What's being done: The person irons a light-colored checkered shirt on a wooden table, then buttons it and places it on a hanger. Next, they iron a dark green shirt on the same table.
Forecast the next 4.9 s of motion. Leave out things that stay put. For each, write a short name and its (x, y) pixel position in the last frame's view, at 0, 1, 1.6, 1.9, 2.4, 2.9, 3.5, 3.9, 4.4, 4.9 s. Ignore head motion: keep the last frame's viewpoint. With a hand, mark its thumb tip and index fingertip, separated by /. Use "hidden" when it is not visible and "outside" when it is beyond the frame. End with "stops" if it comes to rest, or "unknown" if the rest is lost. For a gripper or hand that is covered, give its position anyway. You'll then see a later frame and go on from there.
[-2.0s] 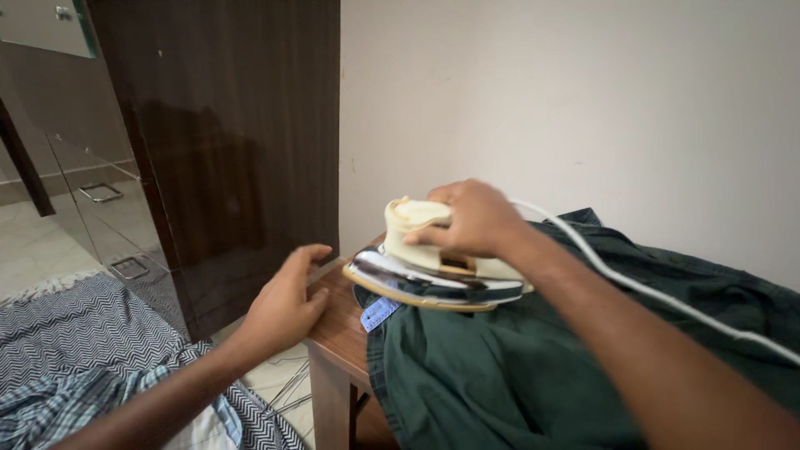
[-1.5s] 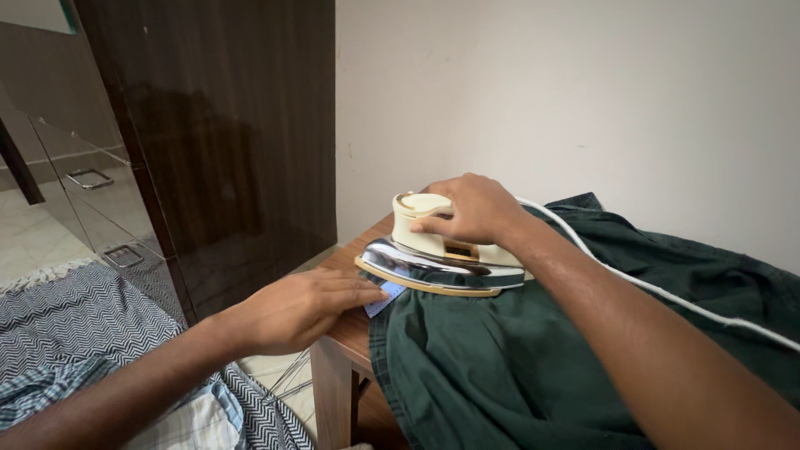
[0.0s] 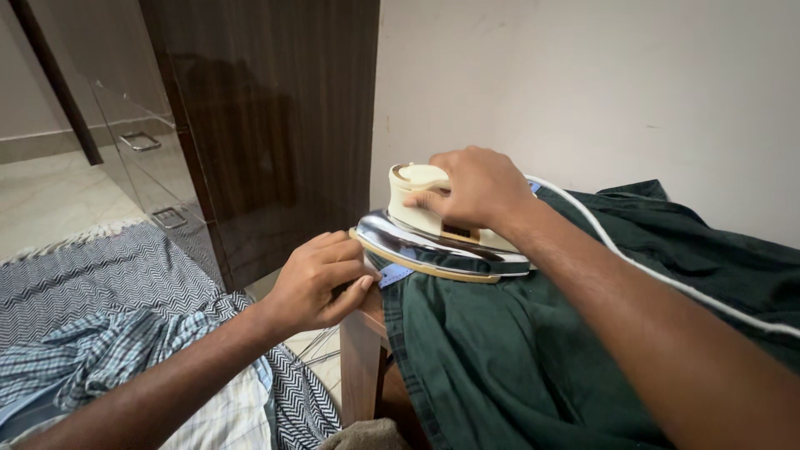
cream and chrome clothes iron: (442, 231) (451, 230) (474, 237) (445, 232) (499, 244) (438, 228) (496, 235) (517, 223) (517, 226) (503, 218)
left hand: (370, 280)/(370, 280) (370, 291)/(383, 287) (369, 287)/(374, 283) (371, 292)/(375, 290) (370, 286)/(372, 285) (369, 282)/(371, 278) (370, 288)/(388, 274) (371, 287)/(390, 273) (369, 295)/(390, 259) (437, 237)/(410, 234)
right hand: (410, 207)/(432, 189) (418, 204)/(443, 190) (438, 215)/(449, 189) (410, 207)/(432, 188) (465, 217)/(485, 201) (403, 204)/(426, 190) (461, 209)/(487, 196) (483, 186)/(518, 185) (484, 192)/(520, 188) (473, 192)/(485, 173)

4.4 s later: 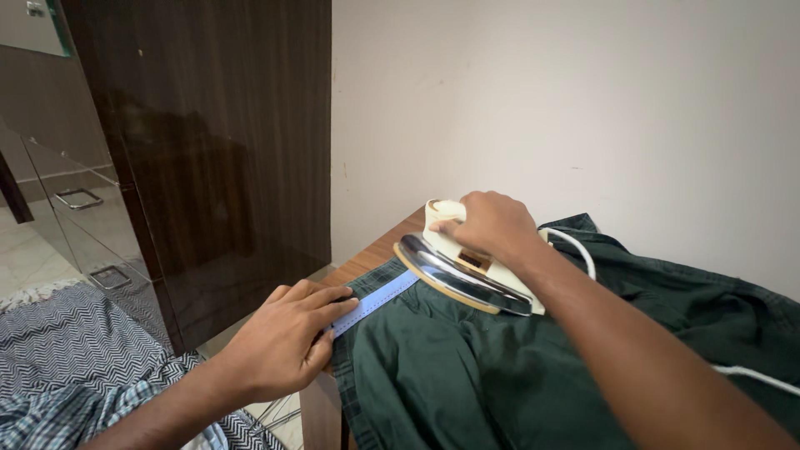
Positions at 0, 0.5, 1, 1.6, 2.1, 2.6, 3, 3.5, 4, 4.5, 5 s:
cream and chrome clothes iron: (468, 261) (454, 255) (467, 246) (466, 241) (459, 253) (453, 243) (466, 249) (468, 242) (468, 240) (469, 238) (460, 233)
left hand: (326, 341)/(347, 303) (392, 277)/(368, 276) (378, 278)/(372, 270) (374, 282)/(369, 270) (371, 286)/(363, 273) (363, 280)/(356, 270) (394, 255)/(384, 251) (415, 268)/(415, 242) (411, 270)/(413, 244) (407, 269)/(408, 243) (405, 267)/(404, 241)
right hand: (435, 232)/(468, 226) (424, 233)/(436, 214) (436, 221)/(457, 212) (433, 208)/(468, 207) (424, 215)/(456, 215) (430, 199)/(449, 199) (447, 205)/(465, 207) (466, 202)/(468, 203) (469, 198)/(472, 198) (451, 198)/(471, 195) (432, 191)/(461, 198)

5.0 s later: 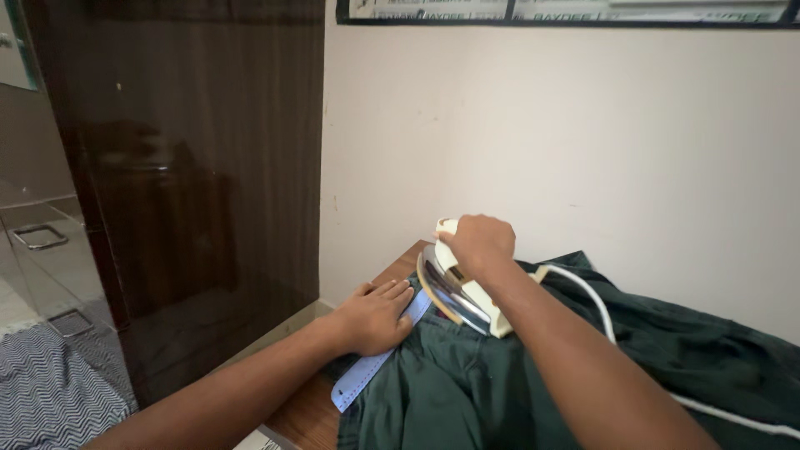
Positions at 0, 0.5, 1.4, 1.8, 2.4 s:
cream and chrome clothes iron: (464, 280) (453, 273) (460, 281) (539, 332) (595, 339)
left hand: (406, 318)/(405, 287) (398, 315)/(398, 284) (385, 300)/(389, 277) (381, 297)/(388, 281) (416, 296)/(402, 293)
right hand: (435, 236)/(464, 243) (423, 228)/(452, 233) (425, 240)/(457, 243) (498, 290)/(520, 283) (552, 299)/(579, 278)

